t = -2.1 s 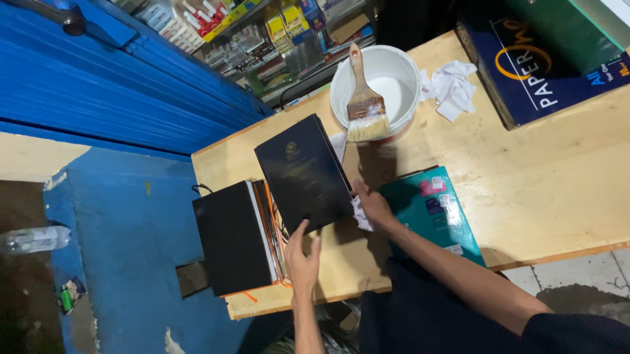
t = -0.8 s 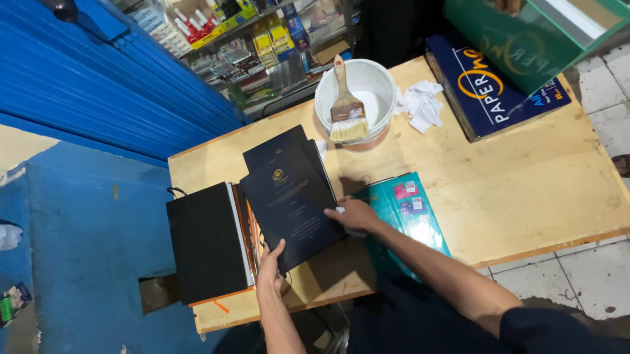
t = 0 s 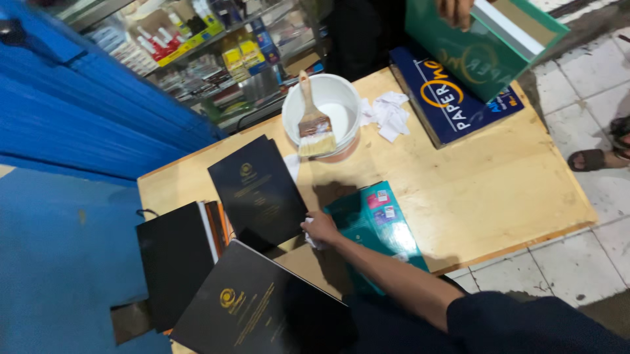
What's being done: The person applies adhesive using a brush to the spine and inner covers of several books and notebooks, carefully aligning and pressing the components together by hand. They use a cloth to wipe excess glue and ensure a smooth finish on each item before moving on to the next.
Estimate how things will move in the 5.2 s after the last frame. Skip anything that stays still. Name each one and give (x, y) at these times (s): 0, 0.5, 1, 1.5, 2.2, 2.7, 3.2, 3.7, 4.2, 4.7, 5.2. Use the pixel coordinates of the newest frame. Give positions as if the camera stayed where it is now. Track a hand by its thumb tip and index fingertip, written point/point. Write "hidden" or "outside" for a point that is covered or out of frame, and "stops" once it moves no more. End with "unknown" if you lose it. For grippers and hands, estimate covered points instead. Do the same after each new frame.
dark hardcover book with gold lettering: (261, 310) (333, 282) (411, 269) (409, 260) (401, 264) (386, 260) (442, 254) (466, 260) (500, 228) (447, 270) (447, 264)
crumpled white paper wad: (311, 234) (455, 186) stops
left hand: (277, 317)/(270, 305) (347, 313)/(346, 294) (371, 306)/(369, 283) (312, 267)/(336, 242) (305, 248)/(325, 237) (275, 207)/(287, 207) (363, 269)/(367, 267) (375, 311)/(378, 306) (394, 267)/(383, 219) (387, 226)/(409, 201) (372, 233)/(407, 254)
right hand: (301, 220)/(309, 213) (474, 171)/(468, 161) (458, 261)/(424, 245) (462, 261)/(445, 219) (443, 291)/(444, 242) (431, 278)/(447, 216) (476, 262)/(507, 209) (505, 259)/(542, 218) (576, 236)/(599, 208) (488, 263)/(468, 258) (494, 255)/(484, 252)

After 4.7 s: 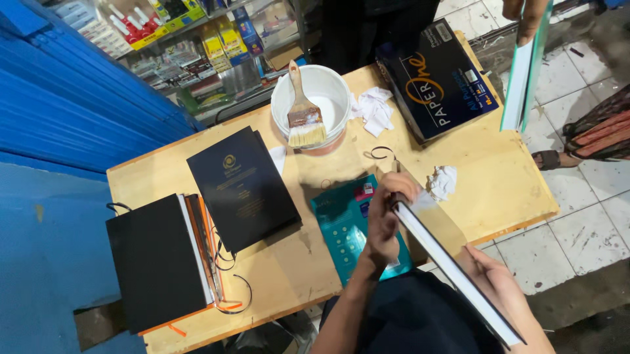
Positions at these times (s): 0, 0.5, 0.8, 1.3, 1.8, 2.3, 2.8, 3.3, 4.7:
dark hardcover book with gold lettering: (443, 258) (443, 252) (457, 234) (434, 278) (387, 253) (382, 282) (373, 277) (368, 260) (377, 264)
left hand: (397, 214)/(414, 189) (388, 221)/(417, 243) (373, 199)/(368, 178) (344, 236)/(366, 219) (319, 223)/(328, 206) (349, 221)/(356, 226) (359, 228)/(369, 228) (348, 228)/(359, 227) (354, 224)/(362, 228)
right hand: (475, 251)/(455, 247) (480, 243)/(469, 240) (513, 233)/(528, 196) (463, 272)/(476, 235) (427, 293)/(430, 259) (380, 295)/(355, 263) (375, 277)/(354, 236) (405, 323)/(392, 290) (401, 301)/(412, 298)

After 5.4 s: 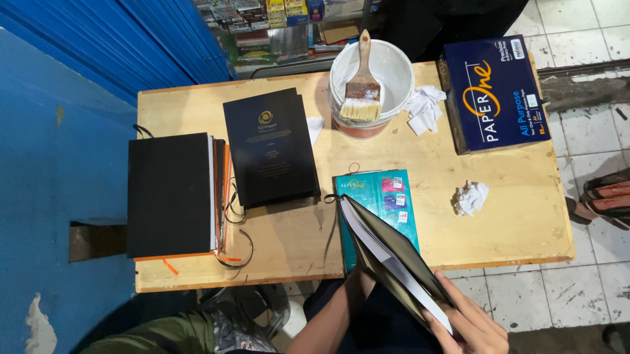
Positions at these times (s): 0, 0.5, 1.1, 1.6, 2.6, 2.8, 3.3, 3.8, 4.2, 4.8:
dark hardcover book with gold lettering: (396, 264) (398, 265) (403, 266) (389, 261) (410, 261) (413, 267) (396, 274) (393, 244) (498, 199) (502, 183)
left hand: (367, 223)/(379, 225) (360, 224)/(376, 223) (354, 219)/(382, 219) (353, 222)/(377, 218) (364, 230)/(377, 210) (344, 213)/(349, 198) (339, 223)/(351, 219) (327, 193)/(345, 188) (423, 204)/(429, 193) (442, 176)/(443, 181)
right hand: (430, 307)/(436, 301) (440, 318)/(446, 312) (442, 311)/(446, 303) (418, 324)/(424, 288) (444, 309)/(462, 282) (450, 309)/(479, 290) (464, 318)/(455, 297) (435, 306)/(442, 269) (541, 177)/(572, 123) (549, 153)/(548, 137)

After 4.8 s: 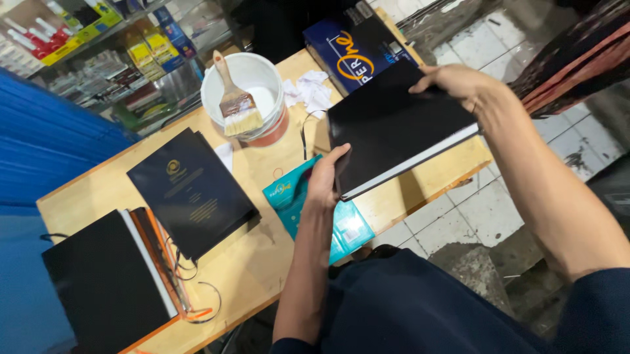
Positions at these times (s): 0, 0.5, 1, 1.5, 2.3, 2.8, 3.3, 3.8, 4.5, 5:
dark hardcover book with gold lettering: (396, 130) (388, 137) (382, 145) (360, 189) (343, 251) (334, 203) (327, 192) (333, 194) (353, 230) (356, 231)
left hand: (345, 147)/(349, 150) (348, 149)/(353, 145) (330, 173)/(339, 163) (338, 215)/(335, 184) (280, 234)/(285, 225) (340, 203)/(315, 190) (329, 188)/(309, 168) (335, 186)/(318, 174) (349, 225)/(329, 222) (349, 222)/(322, 220)
right hand: (415, 88)/(415, 74) (414, 112)/(417, 90) (412, 146)/(427, 86) (407, 227)/(409, 180) (433, 270)/(412, 248) (364, 226)/(357, 184) (339, 200)/(329, 175) (339, 197)/(328, 171) (366, 229)/(346, 211) (373, 231)/(358, 214)

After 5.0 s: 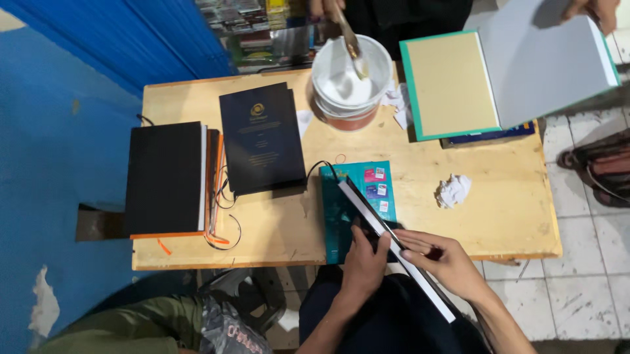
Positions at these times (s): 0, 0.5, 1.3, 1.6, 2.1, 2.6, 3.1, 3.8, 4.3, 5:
dark hardcover book with gold lettering: (389, 246) (372, 214) (380, 256) (375, 250) (352, 253) (330, 257) (329, 259) (352, 245) (340, 242) (372, 228)
left hand: (388, 233)/(361, 219) (382, 232)/(366, 202) (380, 259)/(378, 241) (321, 214)/(326, 205) (289, 218)/(306, 214) (292, 219)/(301, 224) (292, 223)/(301, 225) (287, 223)/(301, 207) (295, 211)/(302, 202) (305, 152)/(312, 144)
right hand: (407, 254)/(400, 232) (397, 251)/(385, 208) (452, 299)/(461, 274) (440, 286)/(436, 266) (402, 280)/(392, 255) (371, 287)/(345, 260) (363, 286)/(340, 265) (383, 269)/(378, 237) (381, 276)/(377, 257) (394, 246)/(436, 201)

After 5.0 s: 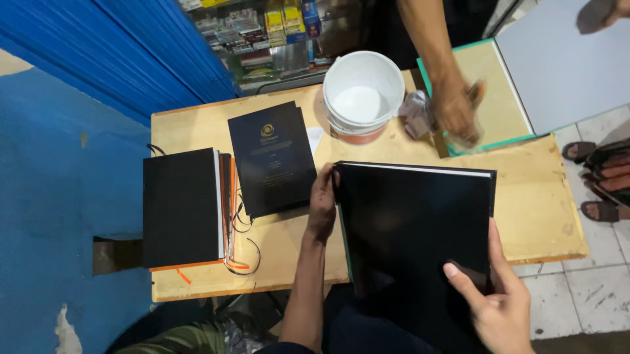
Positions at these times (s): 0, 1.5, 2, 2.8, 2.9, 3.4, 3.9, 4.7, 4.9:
dark hardcover book with gold lettering: (418, 251) (448, 210) (453, 212) (444, 211) (447, 209) (426, 211) (393, 227) stops
left hand: (332, 174)/(338, 165) (394, 203)/(399, 192) (399, 207)/(405, 203) (394, 201)/(396, 203) (394, 200)/(395, 201) (396, 210)/(377, 200) (394, 213)/(394, 202) (397, 216)/(388, 202) (393, 214)/(386, 201)
right hand: (449, 271)/(489, 220) (494, 217)/(537, 171) (485, 190)/(510, 148) (481, 173)/(485, 142) (480, 172)/(483, 142) (431, 202)/(443, 155) (401, 232)/(401, 203) (402, 231)/(403, 206) (415, 228)/(415, 207)

